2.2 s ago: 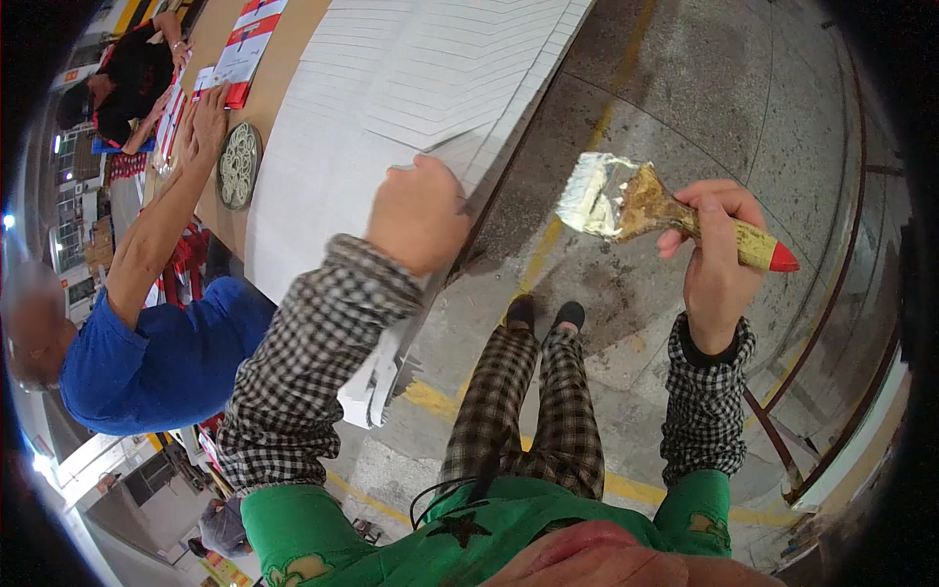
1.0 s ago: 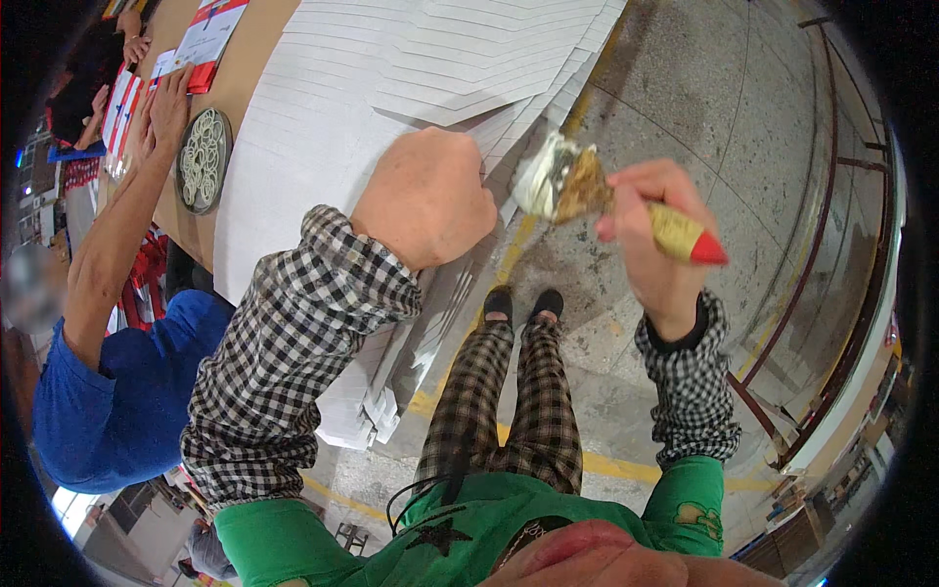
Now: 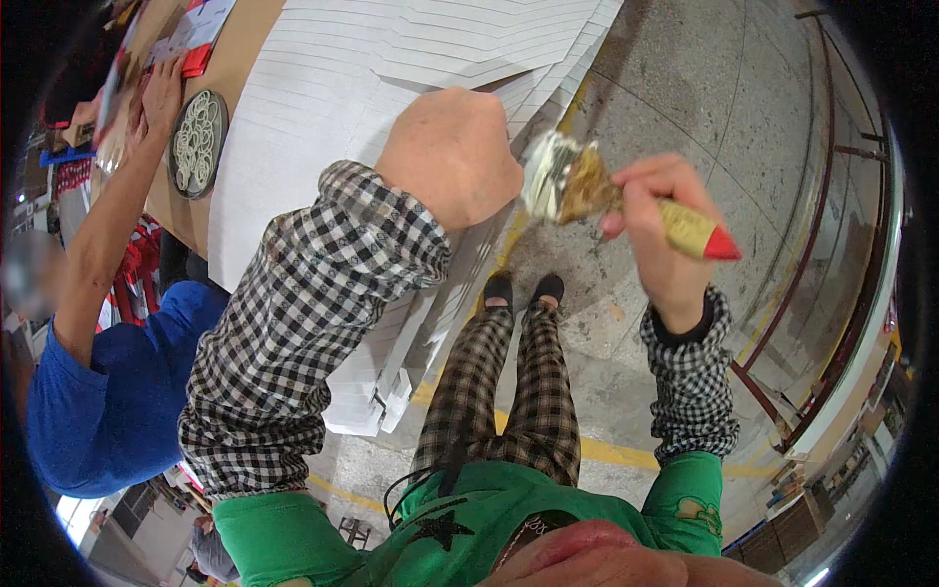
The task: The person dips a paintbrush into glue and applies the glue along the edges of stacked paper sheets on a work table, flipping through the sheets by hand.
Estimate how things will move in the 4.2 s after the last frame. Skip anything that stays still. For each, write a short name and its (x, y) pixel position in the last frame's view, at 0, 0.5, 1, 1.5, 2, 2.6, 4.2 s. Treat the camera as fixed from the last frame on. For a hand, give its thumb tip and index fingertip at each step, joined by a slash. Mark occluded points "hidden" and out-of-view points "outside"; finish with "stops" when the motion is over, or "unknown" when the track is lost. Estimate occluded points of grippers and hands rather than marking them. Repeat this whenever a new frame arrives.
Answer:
wooden paintbrush with red tip: (619, 198) (616, 210) (671, 256) (647, 281) (611, 243) (578, 256) (546, 317)
fanned stack of white paper sheets: (433, 66) (430, 66) (402, 85) (394, 147) (405, 148) (401, 152) (397, 150)
left hand: (492, 156)/(464, 156) (492, 153)/(468, 149) (485, 169)/(449, 156) (451, 275)/(400, 234) (427, 259)/(407, 245) (437, 264)/(416, 254) (437, 245)/(413, 238)
right hand: (635, 187)/(632, 192) (639, 207)/(638, 212) (714, 253)/(702, 251) (682, 269)/(670, 270) (643, 233)/(633, 230) (603, 249)/(605, 251) (565, 320)/(566, 320)

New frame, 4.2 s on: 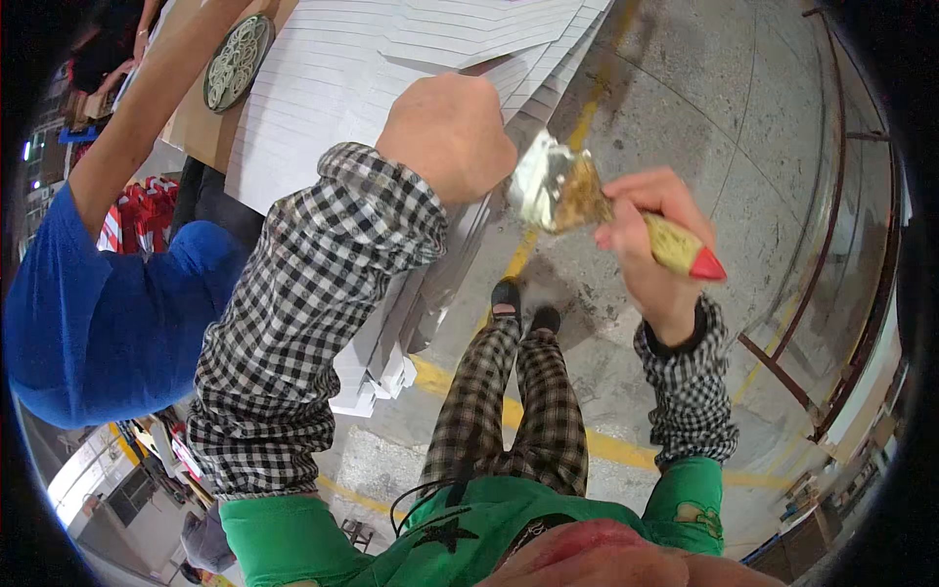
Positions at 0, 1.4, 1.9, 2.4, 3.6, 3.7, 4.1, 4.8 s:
wooden paintbrush with red tip: (606, 207) (585, 222) (571, 253) (564, 267) (620, 211) (607, 215) (641, 260) (616, 310)
fanned stack of white paper sheets: (448, 44) (415, 115) (417, 115) (414, 118) (418, 110) (410, 110) (395, 116) (390, 145)
left hand: (483, 140)/(455, 138) (427, 228)/(416, 221) (441, 230)/(417, 224) (444, 228)/(421, 220) (440, 219)/(418, 213) (437, 220)/(415, 212) (435, 227)/(402, 193) (396, 269)/(376, 212)
right hand: (626, 209)/(627, 210) (604, 219)/(605, 218) (606, 247)/(605, 248) (583, 266)/(586, 268) (642, 210)/(637, 206) (644, 207)/(638, 204) (677, 248)/(664, 244) (644, 297)/(634, 293)

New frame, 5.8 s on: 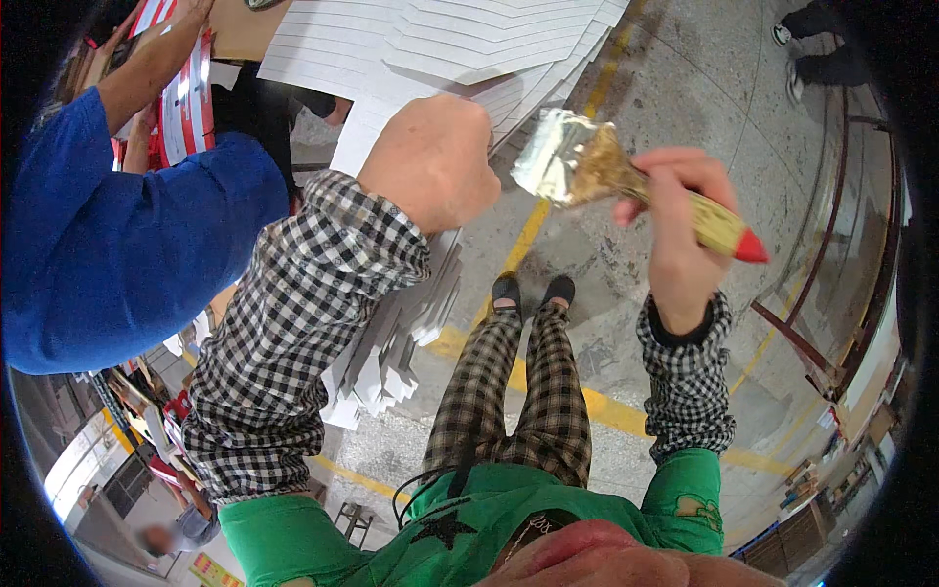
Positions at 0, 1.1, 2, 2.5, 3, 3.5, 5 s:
wooden paintbrush with red tip: (631, 181) (622, 197) (616, 233) (617, 225) (626, 230) (614, 211) hidden
fanned stack of white paper sheets: (467, 47) (474, 43) (474, 49) (473, 48) (479, 43) (484, 39) outside
left hand: (460, 159)/(452, 143) (471, 160)/(458, 154) (477, 161)/(464, 154) (472, 162)/(462, 157) (476, 163)/(463, 157) (487, 164)/(476, 156) unknown
right hand: (644, 174)/(643, 176) (644, 191)/(641, 193) (637, 214)/(631, 217) (648, 199)/(640, 202) (642, 195)/(634, 203) (626, 191)/(621, 195) (520, 497)/(505, 481)

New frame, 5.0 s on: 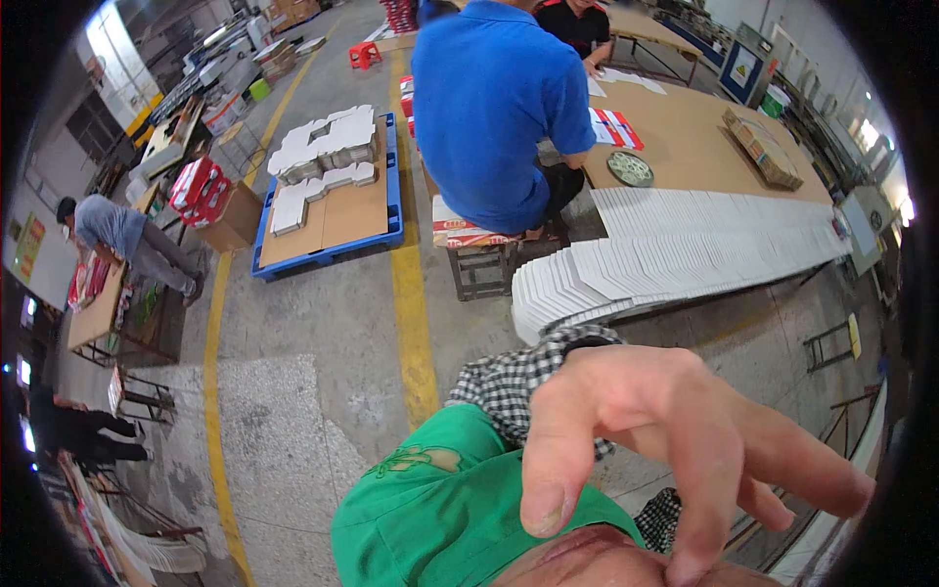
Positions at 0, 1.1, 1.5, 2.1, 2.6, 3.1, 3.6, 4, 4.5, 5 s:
wooden paintbrush with red tip: hidden (773, 409) (792, 403) (822, 357) (842, 349) (847, 338) (854, 279) (856, 239) (836, 227) (839, 225)
left hand: (481, 532)/outside (705, 392)/(704, 386) (722, 385)/(713, 376) (756, 363)/(742, 355) (804, 313)/(798, 308) (821, 313)/(815, 311) (819, 255)/(811, 251) (808, 231)/(800, 227) (807, 237)/(797, 236) (816, 234)/(807, 231)
right hand: (667, 343)/(653, 346) (791, 411)/(784, 412) (808, 405)/(802, 406) (833, 356)/(828, 357) (852, 350)/(847, 351) (854, 337)/(850, 340) (860, 278)/(857, 280) (861, 236)/(860, 239) (836, 222)/(835, 226) (841, 221)/(839, 225)

